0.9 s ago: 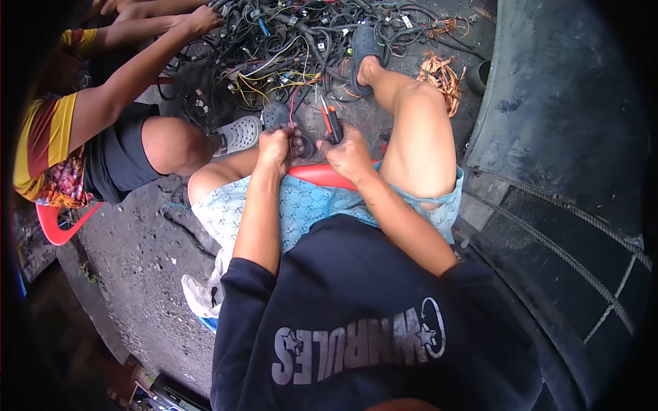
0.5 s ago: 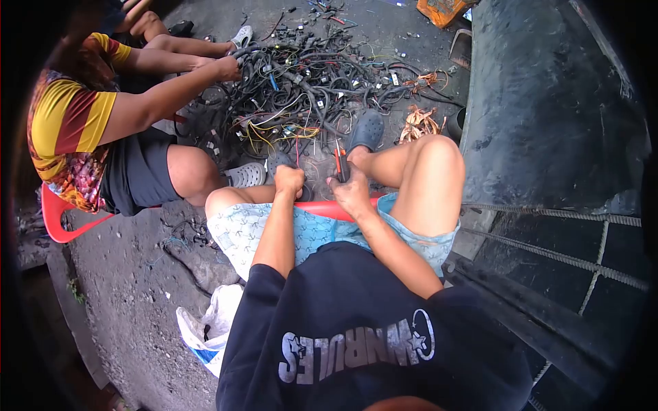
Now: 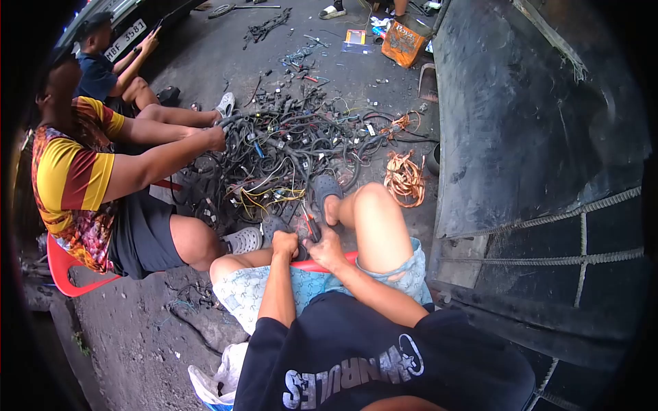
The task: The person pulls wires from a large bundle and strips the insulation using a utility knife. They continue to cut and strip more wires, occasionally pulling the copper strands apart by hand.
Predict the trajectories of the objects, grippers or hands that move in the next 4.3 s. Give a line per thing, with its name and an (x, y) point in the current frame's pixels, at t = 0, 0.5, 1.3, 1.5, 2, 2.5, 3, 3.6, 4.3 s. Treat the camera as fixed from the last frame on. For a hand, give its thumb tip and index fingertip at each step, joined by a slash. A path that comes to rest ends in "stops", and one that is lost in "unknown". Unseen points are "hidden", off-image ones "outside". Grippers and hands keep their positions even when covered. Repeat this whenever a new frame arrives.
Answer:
orange and black utility knife: (311, 226) (288, 234) (319, 214) (311, 222) (320, 223) (318, 225) (309, 230) (306, 231) (301, 230)
left hand: (292, 237)/(290, 241) (292, 233)/(291, 236) (286, 229)/(290, 230) (290, 234)/(294, 232) (307, 236)/(309, 235) (304, 232)/(307, 232) (290, 228)/(290, 232) (288, 225)/(286, 229) (278, 225)/(282, 229)
right hand: (306, 241)/(311, 231) (286, 246)/(287, 234) (316, 216)/(320, 223) (312, 224)/(318, 229) (307, 227)/(309, 228) (310, 235)/(313, 232) (304, 234)/(308, 229) (302, 234)/(304, 234) (297, 232)/(299, 236)

